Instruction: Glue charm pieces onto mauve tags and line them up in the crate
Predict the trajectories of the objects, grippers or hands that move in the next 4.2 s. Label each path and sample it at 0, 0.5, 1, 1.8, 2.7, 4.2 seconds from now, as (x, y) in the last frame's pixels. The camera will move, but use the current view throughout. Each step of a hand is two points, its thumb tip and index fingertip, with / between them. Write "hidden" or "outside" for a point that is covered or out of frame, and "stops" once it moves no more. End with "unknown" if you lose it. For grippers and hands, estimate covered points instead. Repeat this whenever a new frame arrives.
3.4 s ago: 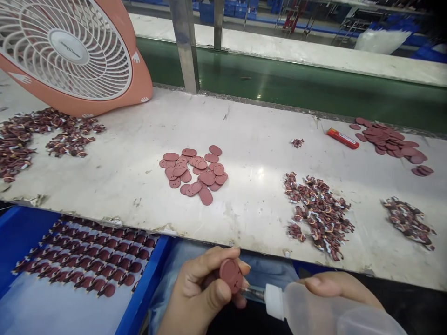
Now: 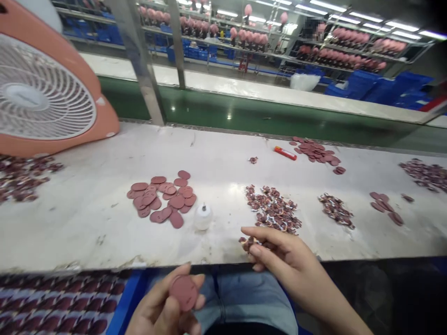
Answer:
mauve oval tag: hidden (193, 317) (194, 313) (189, 314) (190, 319) outside
small maroon and white charm: (249, 245) (213, 306) (202, 313) (196, 326) (197, 334) outside
right hand: (251, 244)/(240, 236) (215, 310)/(199, 301) (209, 320)/(191, 326) (204, 328)/(191, 333) (209, 331)/outside outside

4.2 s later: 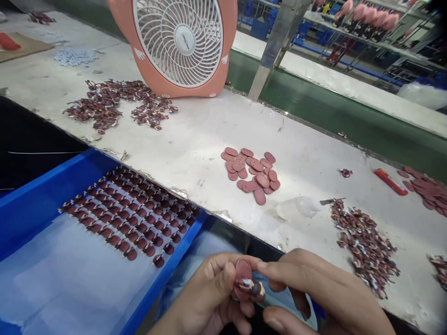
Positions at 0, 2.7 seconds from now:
left hand: (238, 261)/(258, 267) (188, 232)/(193, 219)

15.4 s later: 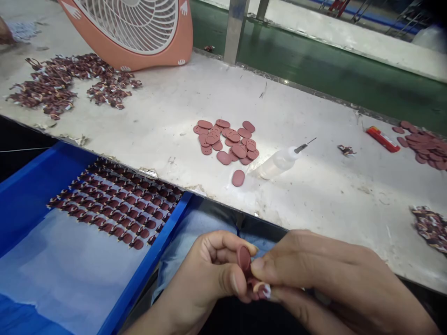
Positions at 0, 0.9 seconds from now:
mauve oval tag: (244, 261) (240, 247)
small maroon and white charm: (260, 290) (252, 259)
left hand: (251, 280)/(250, 264) (238, 242)/(250, 248)
right hand: (271, 292)/(257, 280) (263, 279)/(249, 255)

